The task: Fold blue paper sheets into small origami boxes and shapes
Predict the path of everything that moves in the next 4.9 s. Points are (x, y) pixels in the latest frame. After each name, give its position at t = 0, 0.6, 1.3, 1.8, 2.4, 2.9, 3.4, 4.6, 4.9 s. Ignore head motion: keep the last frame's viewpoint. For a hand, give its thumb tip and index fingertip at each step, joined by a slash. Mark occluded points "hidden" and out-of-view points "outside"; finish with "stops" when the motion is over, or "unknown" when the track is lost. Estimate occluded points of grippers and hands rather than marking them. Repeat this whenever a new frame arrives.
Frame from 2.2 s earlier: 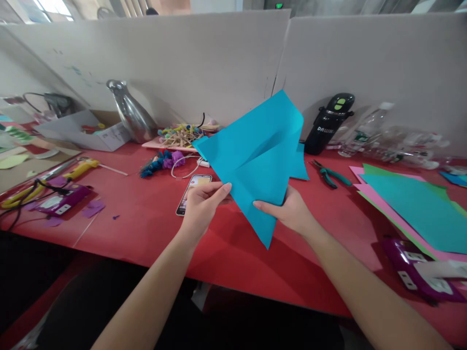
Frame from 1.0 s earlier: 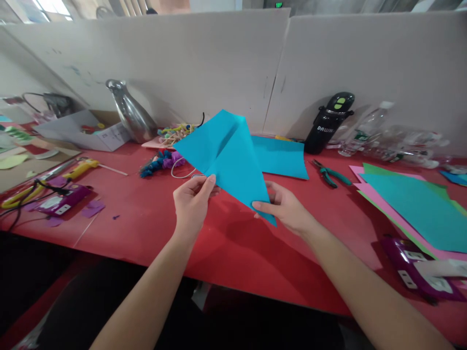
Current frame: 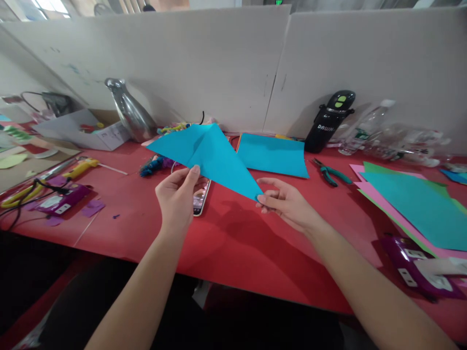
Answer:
creased blue triangular paper: (208, 153) (207, 148) (207, 145) (226, 145) (271, 152) (279, 178) (276, 178) (273, 181) (274, 182)
left hand: (200, 168)/(199, 172) (198, 166)/(197, 170) (198, 167)/(195, 170) (216, 162)/(214, 165) (260, 155)/(256, 159) (264, 173)/(259, 176) (262, 172)/(257, 175) (258, 178)/(257, 183) (257, 178)/(257, 183)
right hand: (259, 196)/(257, 182) (260, 197)/(258, 181) (259, 199)/(258, 181) (272, 202)/(269, 190) (301, 203)/(309, 201) (291, 226)/(300, 231) (286, 224)/(298, 229) (275, 213)/(265, 206) (275, 215)/(266, 211)

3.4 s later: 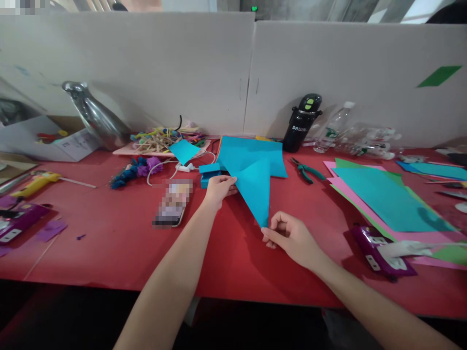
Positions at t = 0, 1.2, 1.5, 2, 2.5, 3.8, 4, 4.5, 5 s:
left hand: (241, 176)/(237, 180) (239, 183)/(238, 187) (238, 183)/(238, 188) (236, 184)/(235, 187) (236, 187)/(230, 188) (246, 201)/(245, 188) (246, 202)/(246, 188) (254, 205)/(248, 189) (255, 206)/(248, 188)
right hand: (264, 228)/(276, 231) (255, 217)/(246, 210) (255, 218)/(248, 216) (255, 220)/(247, 216) (254, 219)/(247, 216) (259, 214)/(251, 203) (264, 204)/(255, 195) (270, 179)/(264, 173) (263, 185)/(265, 173)

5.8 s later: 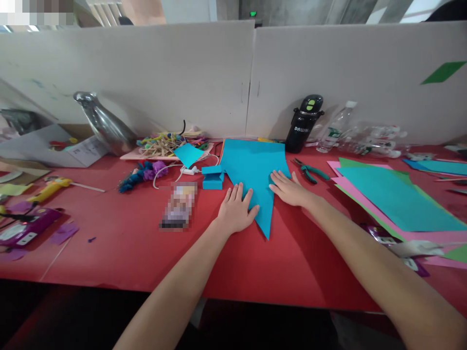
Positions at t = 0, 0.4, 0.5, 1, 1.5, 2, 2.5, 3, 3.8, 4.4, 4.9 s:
right hand: (270, 185)/(270, 174) (268, 188)/(269, 175) (265, 205)/(265, 184) (264, 200)/(266, 181) (265, 216)/(266, 186) (267, 201)/(270, 177) (265, 207)/(268, 183) (266, 187)/(274, 171) (264, 209)/(261, 195) (265, 223)/(259, 205) (266, 235)/(260, 206)

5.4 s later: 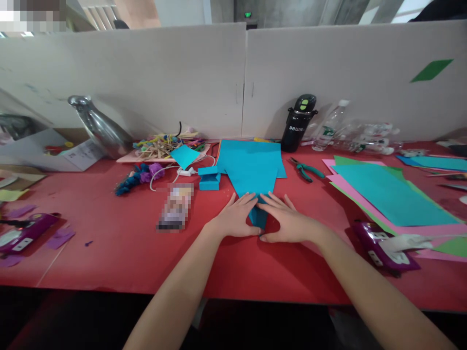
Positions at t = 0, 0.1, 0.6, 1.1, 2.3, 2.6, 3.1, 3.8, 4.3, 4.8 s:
right hand: (263, 243)/(256, 203) (264, 248)/(255, 202) (264, 226)/(260, 202) (264, 228)/(259, 198) (274, 182)/(274, 162) (277, 176)/(276, 163) (274, 175)/(278, 165) (277, 168)/(281, 164) (269, 166)/(274, 167) (274, 164)/(277, 163)

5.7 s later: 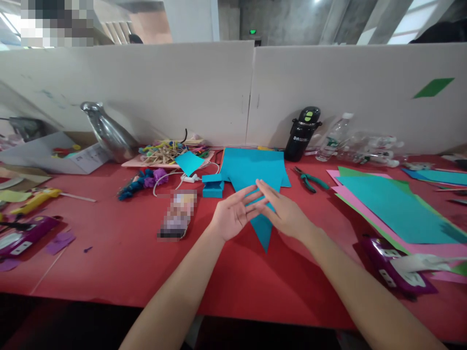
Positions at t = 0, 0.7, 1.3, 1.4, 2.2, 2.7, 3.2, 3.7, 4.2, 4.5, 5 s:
creased blue triangular paper: (259, 189) (259, 189) (259, 189) (259, 189) (272, 185) (288, 170) (252, 178) (240, 174) (243, 162) (241, 163) (256, 214)
left hand: (244, 189)/(258, 186) (240, 192)/(244, 185) (244, 197)/(247, 190) (245, 198)/(248, 191) (251, 198)/(253, 196) (248, 188)/(249, 188) (211, 176)/(205, 182) (222, 179)/(211, 174) (241, 188)/(237, 186) (242, 188)/(236, 189) (217, 177)/(227, 175)
right hand: (258, 206)/(255, 183) (290, 185)/(292, 181) (288, 184)/(289, 181) (287, 185)/(289, 181) (274, 189)/(281, 189) (271, 190)/(270, 184) (280, 184)/(276, 180) (270, 193)/(273, 186) (269, 191)/(269, 187) (261, 196)/(260, 189) (287, 189)/(288, 187)

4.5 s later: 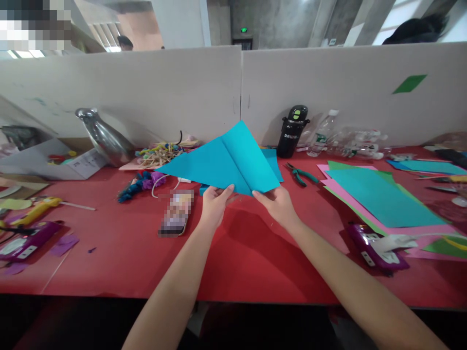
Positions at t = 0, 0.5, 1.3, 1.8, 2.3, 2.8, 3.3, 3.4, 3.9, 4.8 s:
creased blue triangular paper: (229, 161) (245, 205) (246, 203) (265, 223) (254, 239) (267, 252) (265, 250) (265, 251) (276, 195) (261, 200)
left hand: (235, 185)/(230, 187) (211, 176)/(222, 174) (229, 193)/(229, 188) (218, 201)/(229, 205) (224, 180)/(243, 194) (255, 199)/(261, 206) (257, 195)/(258, 201) (255, 195)/(256, 201) (254, 204)/(252, 184) (252, 201)/(254, 197)
right hand: (253, 192)/(252, 185) (277, 184)/(278, 182) (277, 187)/(275, 183) (276, 185)/(276, 178) (259, 194)/(257, 188) (255, 199)/(254, 192) unknown

